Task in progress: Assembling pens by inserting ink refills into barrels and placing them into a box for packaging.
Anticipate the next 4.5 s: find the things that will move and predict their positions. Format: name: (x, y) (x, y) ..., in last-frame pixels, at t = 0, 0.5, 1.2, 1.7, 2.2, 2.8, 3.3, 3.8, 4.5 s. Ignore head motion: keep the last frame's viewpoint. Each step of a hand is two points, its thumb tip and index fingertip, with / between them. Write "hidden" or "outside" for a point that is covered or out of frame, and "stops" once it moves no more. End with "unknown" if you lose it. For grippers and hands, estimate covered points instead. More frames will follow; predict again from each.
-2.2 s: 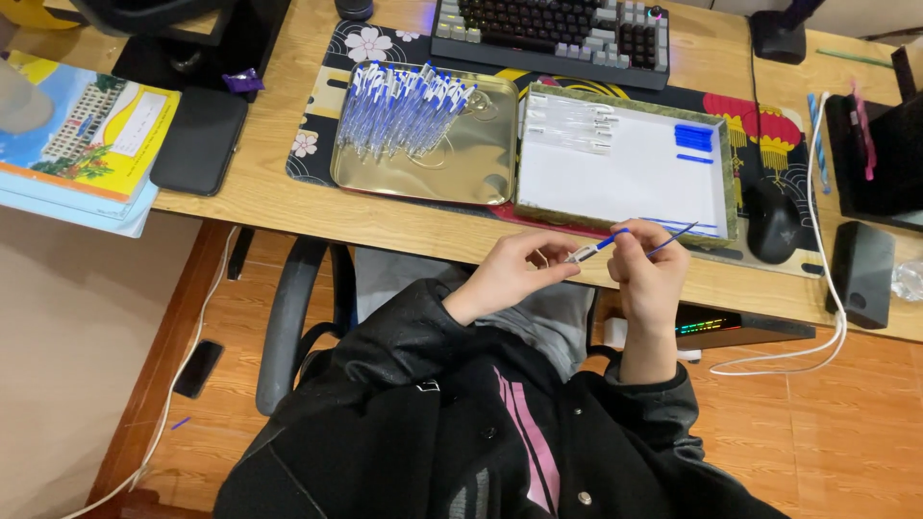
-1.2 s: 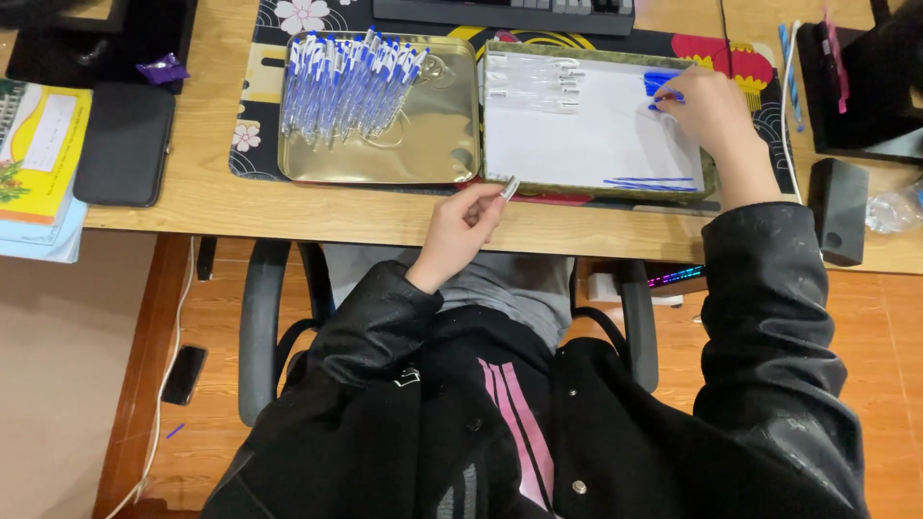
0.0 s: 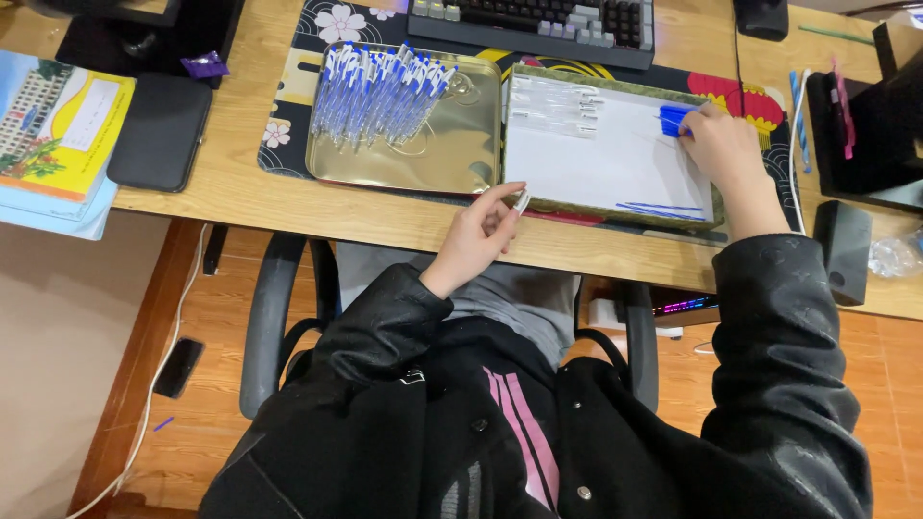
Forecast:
thin blue ink refill: hidden (602, 217) (600, 148) (569, 168) (601, 146) (543, 169) (535, 168) (556, 187) (645, 173)
clear pen barrel: (509, 218) (524, 233) (570, 130) (550, 137) (595, 144) (535, 181) (525, 162) (542, 170) (652, 169)
thin blue ink refill: hidden hidden (524, 198) (519, 192) (508, 174) (506, 170) (509, 171) (516, 189) (655, 178)
left hand: (516, 216)/(526, 187) (509, 200)/(509, 174) (522, 212)/(531, 197) (519, 206)/(529, 192) (510, 194)/(518, 179) (508, 190)/(514, 177) (509, 193)/(517, 180) (521, 204)/(526, 200) (526, 211)/(534, 212)
right hand: (681, 134)/(688, 129) (574, 214)/(566, 193) (564, 136)/(552, 135) (531, 168)/(528, 162) (583, 162)/(591, 159) (531, 195)/(534, 190) (520, 188)/(521, 181) (523, 199)/(517, 192) (655, 179)/(665, 181)

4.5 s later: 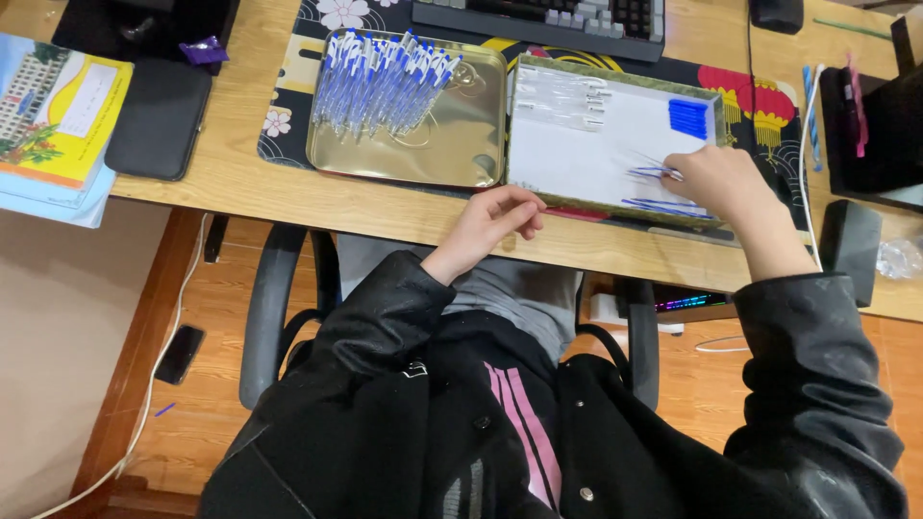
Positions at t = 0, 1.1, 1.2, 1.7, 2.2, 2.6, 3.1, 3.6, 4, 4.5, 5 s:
thin blue ink refill: (656, 170) (622, 115) (615, 91) (587, 62) (579, 62) (610, 50) (633, 129) (604, 138) (597, 139) (605, 124) (618, 103)
clear pen barrel: (663, 166) (619, 97) (601, 80) (565, 65) (565, 63) hidden hidden hidden hidden hidden hidden
thin blue ink refill: (668, 176) (665, 203) hidden hidden hidden hidden hidden hidden hidden hidden hidden
clear pen with blue and white top: hidden hidden hidden hidden hidden hidden hidden (444, 83) (451, 94) (518, 72) (568, 118)
left hand: (535, 209)/(543, 210) (538, 212)/(547, 214) (538, 212)/(547, 216) (541, 213)/(550, 216) (552, 217)/(559, 218) (547, 210)/(561, 210) (461, 74)/(461, 73) (436, 97)/(439, 86) (449, 108)/(436, 104) (500, 90)/(502, 78) (578, 125)/(590, 115)
right hand: (666, 177)/(677, 179) (624, 121)/(621, 93) (611, 99)/(610, 68) (582, 71)/(586, 58) (579, 72)/(581, 56) (608, 55)/(598, 50) (624, 126)/(599, 144) (595, 136)/(581, 155) (590, 140)/(578, 153) (594, 129)/(578, 138) (599, 108)/(591, 103)

